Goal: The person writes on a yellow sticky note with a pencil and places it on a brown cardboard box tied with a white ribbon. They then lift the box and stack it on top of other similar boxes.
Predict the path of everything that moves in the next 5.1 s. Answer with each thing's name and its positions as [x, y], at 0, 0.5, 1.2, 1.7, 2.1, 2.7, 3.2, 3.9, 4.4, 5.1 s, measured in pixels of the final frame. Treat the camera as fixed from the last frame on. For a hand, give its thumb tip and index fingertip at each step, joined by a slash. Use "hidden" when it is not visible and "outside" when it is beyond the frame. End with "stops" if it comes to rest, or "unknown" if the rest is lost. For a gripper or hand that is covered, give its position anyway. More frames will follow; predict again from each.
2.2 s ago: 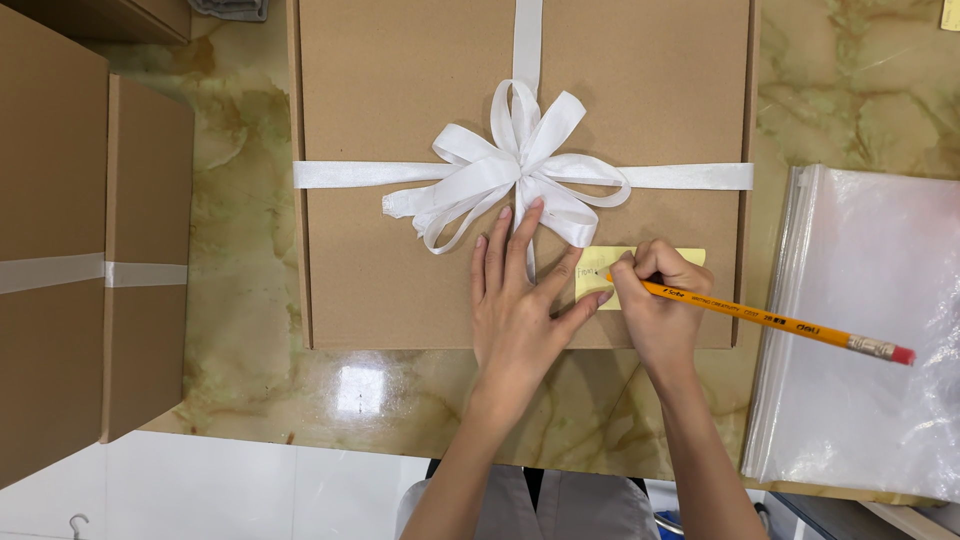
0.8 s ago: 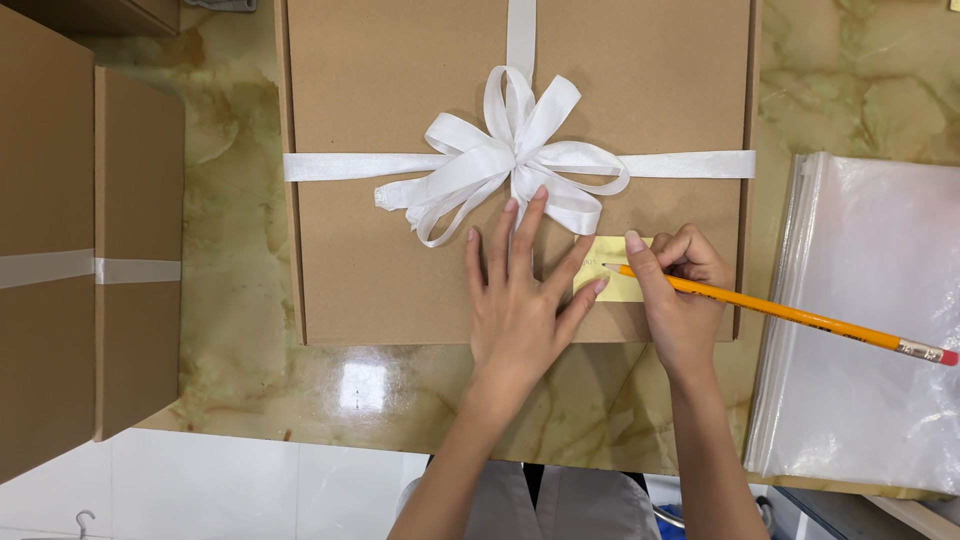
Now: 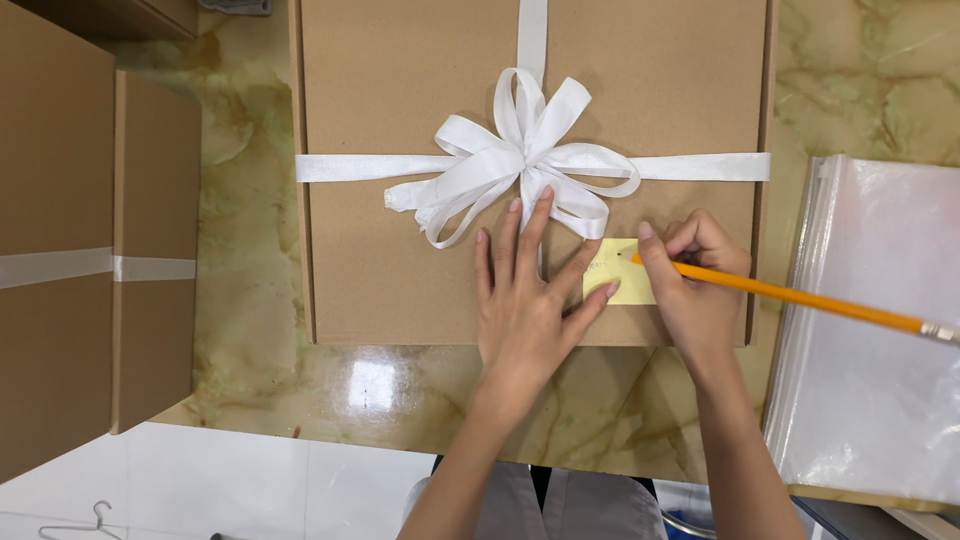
orange pencil with red eraser: [795, 297] [792, 302] [783, 305] [795, 303] [797, 306] [802, 305] [804, 304] [806, 314] [810, 318] [830, 317]
right hand: [649, 228]/[668, 263] [637, 241]/[660, 285] [635, 241]/[659, 287] [648, 244]/[670, 285] [648, 257]/[673, 293] [652, 251]/[674, 288] [654, 252]/[674, 288] [664, 252]/[683, 288] [666, 260]/[685, 295] [681, 249]/[700, 291]

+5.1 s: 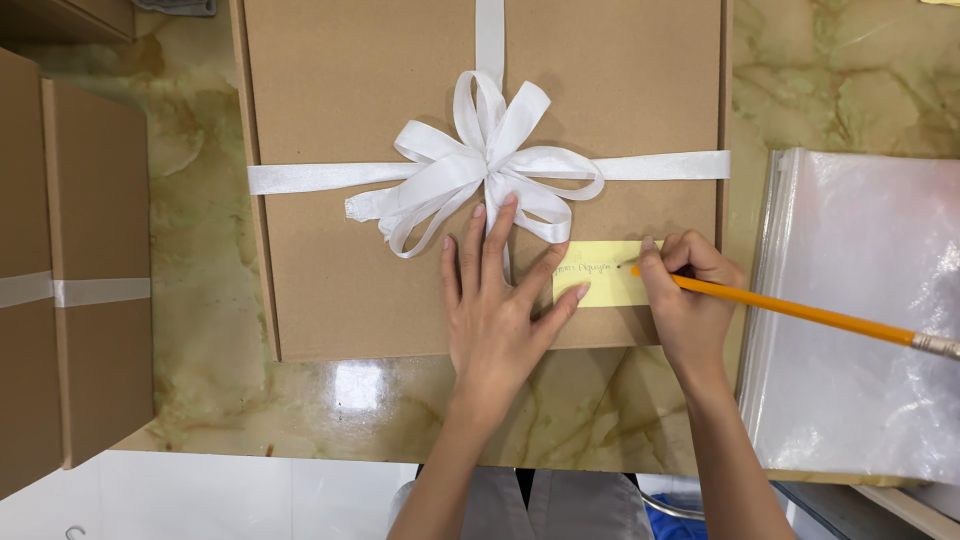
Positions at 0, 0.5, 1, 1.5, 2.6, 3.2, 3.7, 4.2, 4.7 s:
orange pencil with red eraser: [795, 309] [792, 318] [798, 317] [800, 316] [804, 327] [810, 336] [812, 335] [746, 337] [730, 331]
right hand: [651, 245]/[670, 286] [650, 244]/[669, 287] [654, 249]/[672, 293] [659, 245]/[675, 286] [675, 247]/[691, 292] [682, 258]/[696, 295] [683, 264]/[700, 299] [603, 266]/[622, 307] [593, 260]/[609, 306]

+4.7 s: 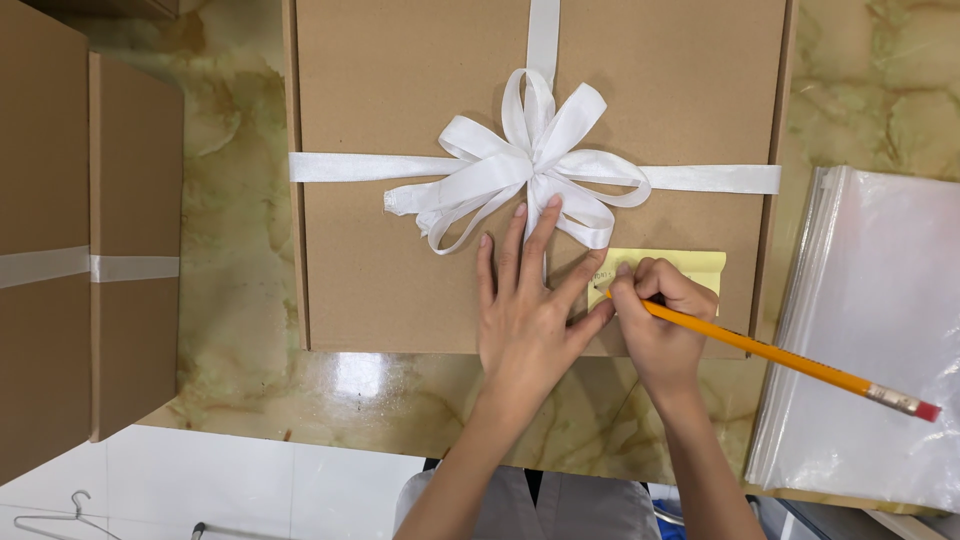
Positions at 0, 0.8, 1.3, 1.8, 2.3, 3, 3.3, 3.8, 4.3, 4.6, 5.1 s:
orange pencil with red eraser: [768, 351] [775, 364] [778, 358] [793, 342] [792, 303] [789, 304] [790, 306] [791, 312] [789, 315] stops
left hand: [612, 301]/[602, 254] [619, 296]/[604, 252] [620, 296]/[604, 253] [625, 298]/[603, 259] [627, 305]/[607, 260] [598, 316]/[606, 261] [601, 317]/[607, 258] [628, 321]/[606, 258] stops
right hand: [626, 268]/[641, 316] [639, 271]/[649, 314] [638, 276]/[650, 315] [662, 261]/[690, 304] [661, 249]/[690, 280] [657, 252]/[682, 280] [660, 249]/[687, 279] [660, 250]/[688, 281] [661, 253]/[683, 284] stops

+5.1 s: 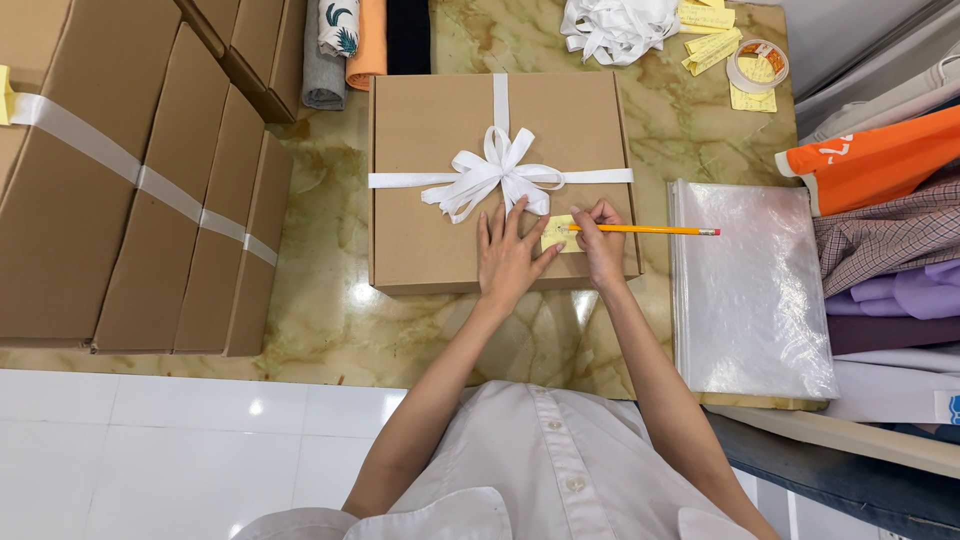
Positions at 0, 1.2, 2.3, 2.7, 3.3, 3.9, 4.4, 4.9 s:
right hand: [573, 209]/[587, 224] [573, 208]/[588, 222] [570, 218]/[580, 235] [571, 222]/[580, 236] [569, 219]/[577, 236] [578, 221]/[586, 236] [580, 225]/[588, 238] [589, 221]/[597, 232]

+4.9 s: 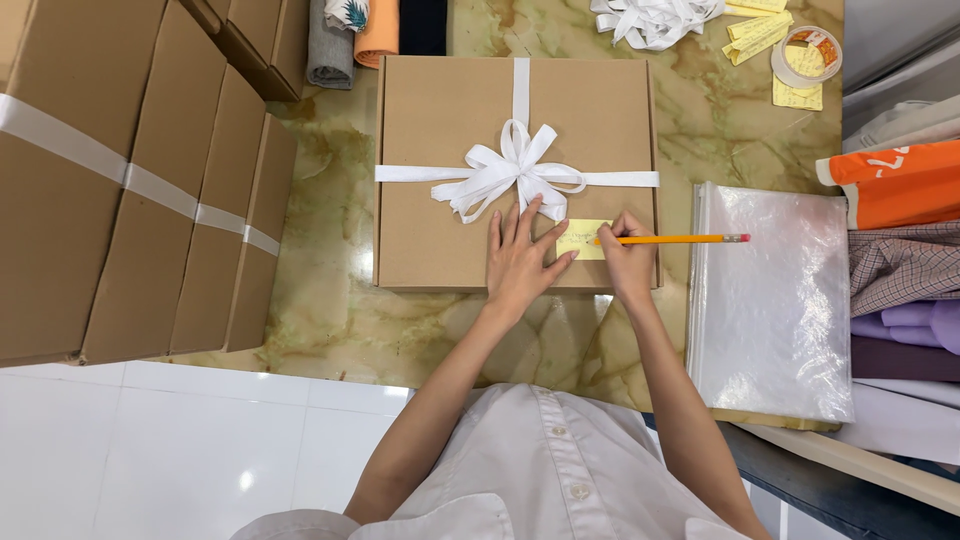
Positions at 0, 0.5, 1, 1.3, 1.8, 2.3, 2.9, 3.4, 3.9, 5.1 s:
orange pencil with red eraser: [667, 240] [668, 250] [672, 250] [672, 251] [681, 254] [683, 255] [685, 257] [681, 261] [688, 259] [752, 148]
yellow sticky note: [593, 239] [593, 239] [593, 239] [593, 239] [593, 239] [593, 239] [593, 239] [593, 239] [593, 239] [617, 164]
left hand: [575, 255]/[566, 225] [575, 255]/[566, 224] [574, 255]/[565, 225] [574, 255]/[565, 225] [575, 255]/[566, 224] [575, 255]/[565, 225] [575, 255]/[566, 224] [575, 254]/[566, 225] [575, 254]/[565, 225] [587, 154]/[589, 142]
right hand: [605, 229]/[613, 243] [609, 229]/[615, 246] [612, 232]/[620, 248] [611, 234]/[622, 249] [619, 235]/[628, 250] [623, 232]/[630, 248] [623, 237]/[632, 251] [627, 236]/[633, 251] [630, 235]/[635, 249] [726, 132]/[723, 158]

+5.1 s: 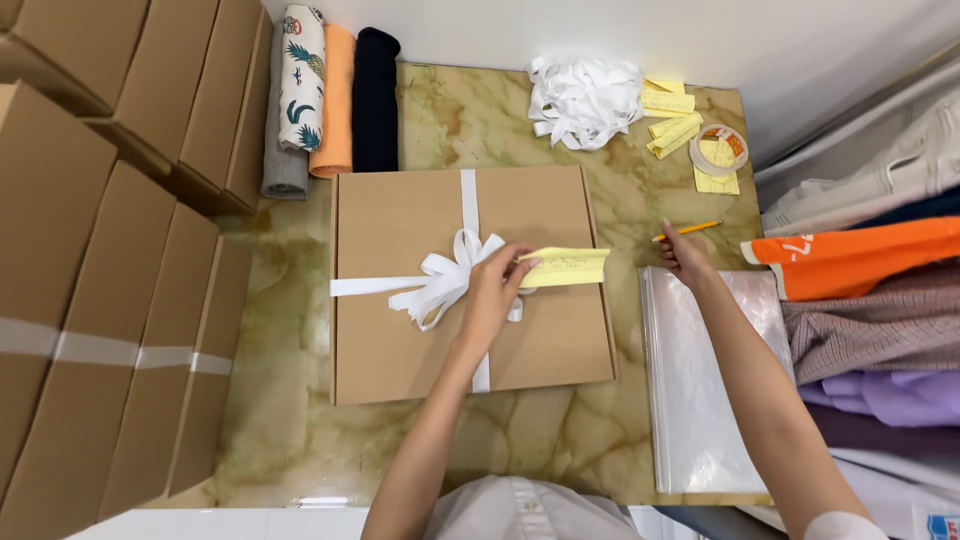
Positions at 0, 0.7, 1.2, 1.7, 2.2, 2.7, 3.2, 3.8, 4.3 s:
orange pencil with red eraser: [687, 229] [688, 206] stops
yellow sticky note: [564, 267] [551, 217] [588, 298] [572, 315] [577, 311] [576, 301] stops
left hand: [535, 262]/[536, 250] [523, 222]/[516, 204] [572, 294]/[558, 267] [559, 293]/[539, 281] [559, 284]/[539, 272] [550, 276]/[538, 264] [555, 276]/[548, 274] stops
right hand: [662, 217]/[663, 239] [651, 218]/[646, 214] [606, 300]/[631, 283] [589, 318]/[594, 310] [574, 329]/[574, 311] [568, 324]/[575, 298] [572, 322]/[576, 300] [570, 322]/[575, 298] [569, 322]/[579, 310]

